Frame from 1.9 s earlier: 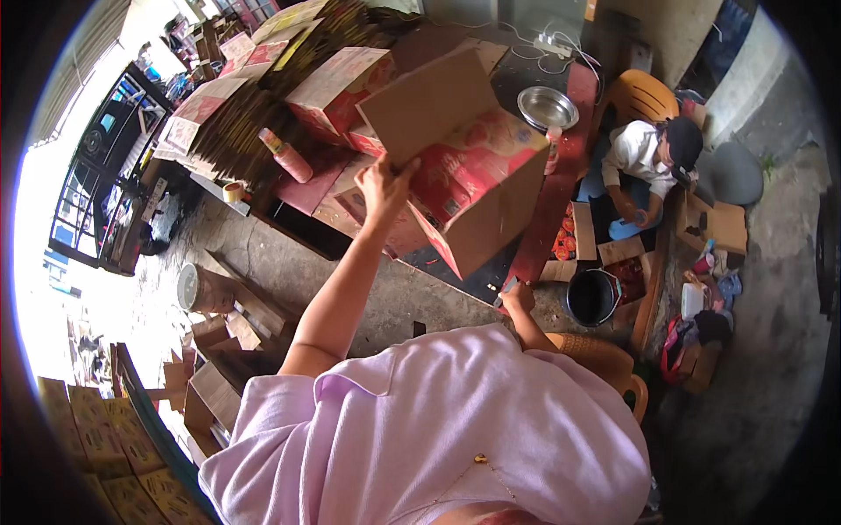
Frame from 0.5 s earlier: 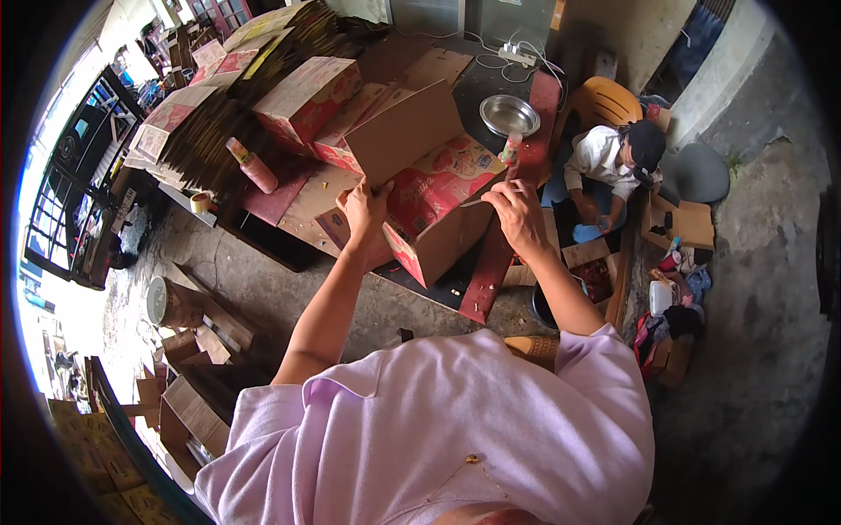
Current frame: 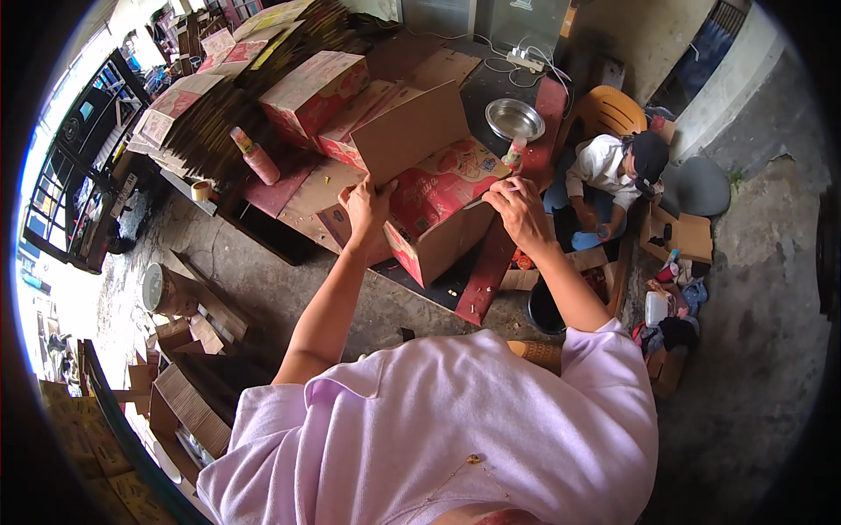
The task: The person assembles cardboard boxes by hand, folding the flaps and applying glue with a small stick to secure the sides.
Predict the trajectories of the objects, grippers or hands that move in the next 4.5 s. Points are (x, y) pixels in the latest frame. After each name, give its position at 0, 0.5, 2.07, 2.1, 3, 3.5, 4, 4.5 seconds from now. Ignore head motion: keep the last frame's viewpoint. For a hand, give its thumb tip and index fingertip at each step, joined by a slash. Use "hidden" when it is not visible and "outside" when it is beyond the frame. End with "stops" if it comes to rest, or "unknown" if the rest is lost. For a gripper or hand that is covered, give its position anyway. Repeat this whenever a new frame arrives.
small metal knife: (478, 199) (511, 181) (456, 240) (455, 241) (465, 260) (466, 272) (466, 276) (471, 256)
left hand: (395, 182)/(381, 176) (395, 181)/(381, 174) (386, 175)/(372, 172) (386, 176)/(372, 173) (382, 161)/(371, 154) (382, 163)/(366, 155) (355, 154)/(330, 149) (376, 168)/(350, 150)
right hand: (498, 205)/(490, 197) (513, 191)/(506, 182) (464, 251)/(467, 249) (463, 255)/(465, 253) (470, 266)/(472, 266) (473, 280)/(474, 278) (464, 273)/(466, 270) (469, 256)/(472, 252)

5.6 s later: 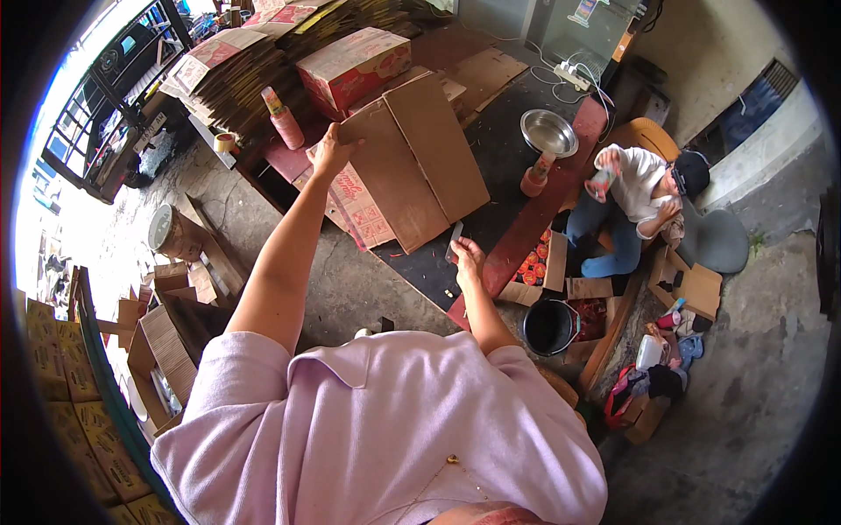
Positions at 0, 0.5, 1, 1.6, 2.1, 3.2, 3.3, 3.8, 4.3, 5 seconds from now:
red printed cardboard box: (407, 164) (406, 164) (407, 169) (420, 173) (413, 175) (421, 184) (421, 182) (438, 180) (440, 175) (445, 173)
small metal knife: (455, 240) (437, 251) (457, 258) (458, 263) stops
left hand: (364, 142)/(343, 129) (360, 142)/(339, 130) (366, 144)/(344, 128) (388, 162)/(372, 134) (391, 159)/(351, 127) (356, 173)/(347, 140) (340, 172)/(340, 152) (355, 177)/(357, 162) (377, 168)/(379, 141) (393, 193)/(397, 162)
right hand: (453, 240)/(456, 237) (435, 248)/(438, 247) (457, 264)/(461, 261) (438, 185)/(478, 156) (477, 197)/(479, 184) (488, 193)/(494, 195) (501, 190)/(507, 195) (532, 175)/(536, 161) (493, 149)/(489, 120) (541, 89)/(540, 82)

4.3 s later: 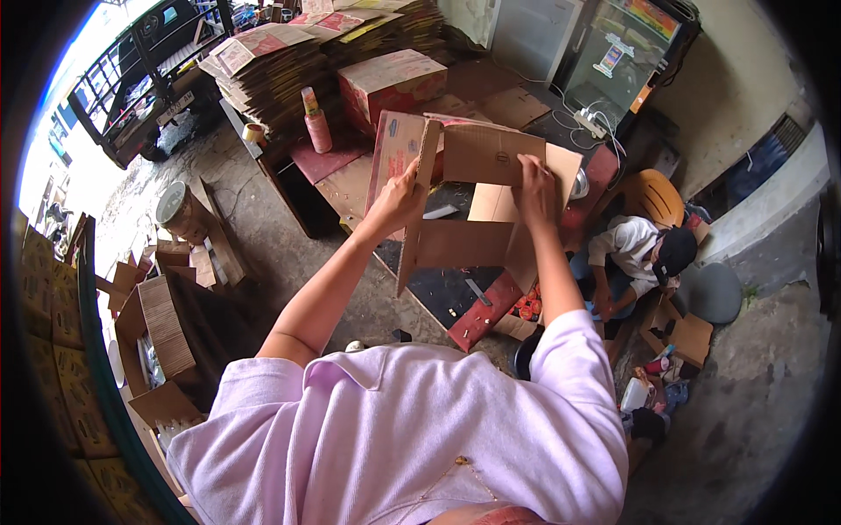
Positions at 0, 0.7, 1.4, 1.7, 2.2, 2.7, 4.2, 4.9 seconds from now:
red printed cardboard box: (473, 199) (478, 199) (481, 197) (481, 198) (454, 176) (379, 161) (237, 21) outside
left hand: (418, 184)/(423, 159) (430, 209)/(437, 181) (430, 178)/(428, 159) (420, 174)/(422, 155) (379, 136)/(382, 123) (321, 154)/(318, 138) (161, 168)/(173, 160) (143, 202)/(148, 197)
right hand: (522, 183)/(522, 156) (571, 133)/(571, 127) (496, 187)/(514, 180) (473, 236)/(476, 223) (493, 277)/(496, 273) (481, 265)/(505, 254) outside outside

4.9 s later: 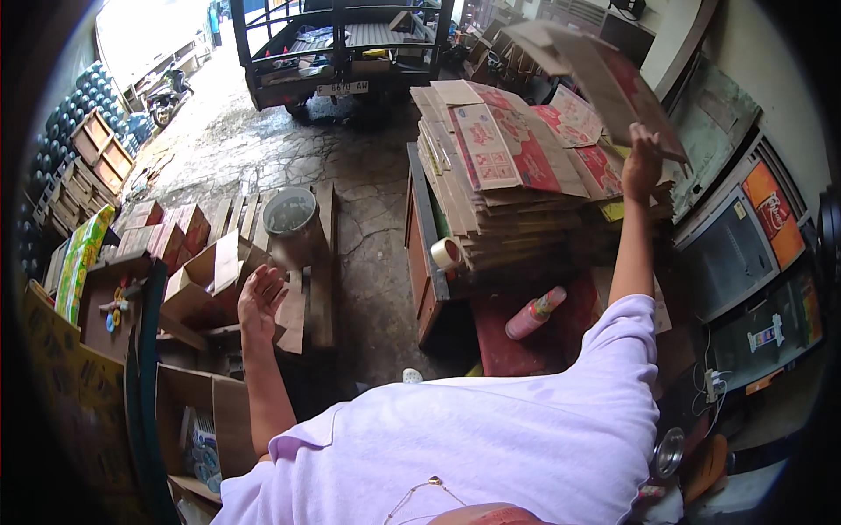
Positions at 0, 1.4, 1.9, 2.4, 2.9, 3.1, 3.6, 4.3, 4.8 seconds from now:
red printed cardboard box: (213, 282) (213, 282) (213, 282) (213, 282) (209, 279) (213, 283) (212, 277) (286, 267) (445, 421)
left hand: (254, 278)/(263, 268) (307, 249)/(315, 246) (274, 311)/(283, 306) (249, 338)/(257, 333) (236, 358)/(240, 353) (241, 363)/(245, 357) (240, 349)/(245, 345) (246, 321)/(257, 307) (287, 368)/(309, 345)
right hand: (635, 140)/(634, 123) (711, 237)/(726, 223) unknown

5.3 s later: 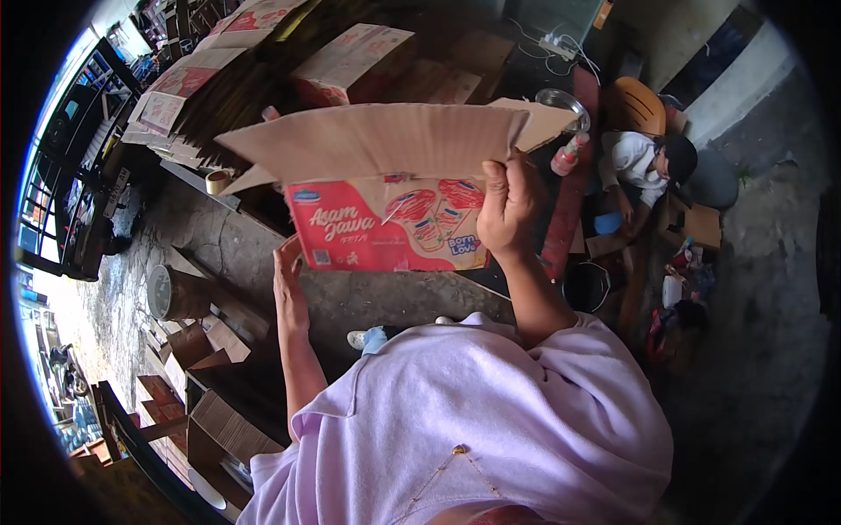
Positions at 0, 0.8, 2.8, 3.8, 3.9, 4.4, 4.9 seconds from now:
red printed cardboard box: (392, 194) (520, 197) (488, 210) (499, 213) (498, 215) (495, 210) (501, 208)
white plastic straw packet: hidden hidden (496, 193) outside outside outside hidden
left hand: (270, 256)/(299, 233) (434, 191)/(429, 183) (437, 260)/(440, 251) (445, 255)/(447, 242) (446, 255)/(450, 242) (441, 254)/(445, 251) (457, 247)/(465, 237)
right hand: (484, 161)/(491, 164) (537, 241)/(541, 242) (499, 214)/(505, 211) outside outside (375, 514)/(377, 522) (495, 496)/(505, 499)

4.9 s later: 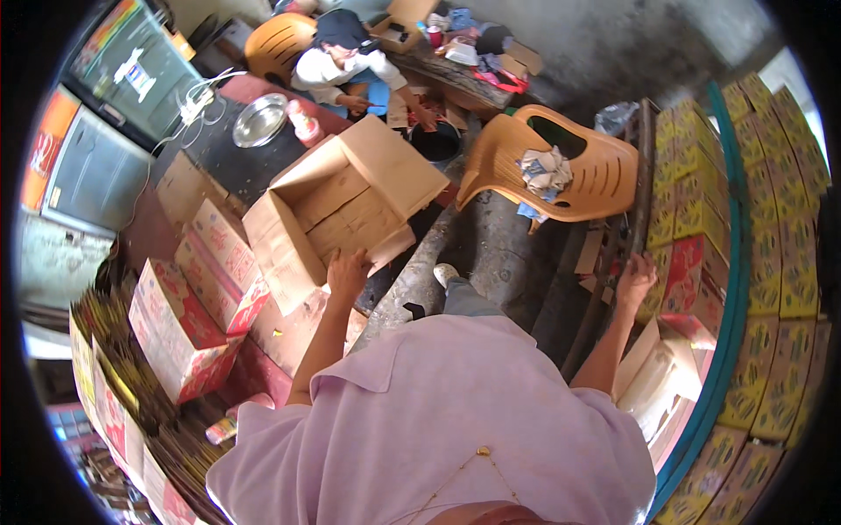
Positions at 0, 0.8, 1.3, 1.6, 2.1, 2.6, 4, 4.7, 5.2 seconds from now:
small metal knife: hidden (392, 194) (396, 203) (395, 203) (378, 190) (310, 165) (318, 179) (409, 196) (413, 198)
red printed cardboard box: (342, 210) (285, 201) (279, 214) stops
left hand: (373, 265)/(364, 254) (244, 226)/(247, 228) (228, 264)/(234, 254) (230, 257)/(241, 248) (236, 243)/(245, 238) (233, 237)/(241, 235) stops
right hand: (631, 263)/(635, 254) (405, 195)/(398, 190) (395, 196)/(392, 194) (396, 200)/(392, 198) (387, 189)/(380, 185) (324, 154)/(327, 148) (334, 175)/(331, 169) (405, 182)/(398, 185) (401, 186)/(401, 186)

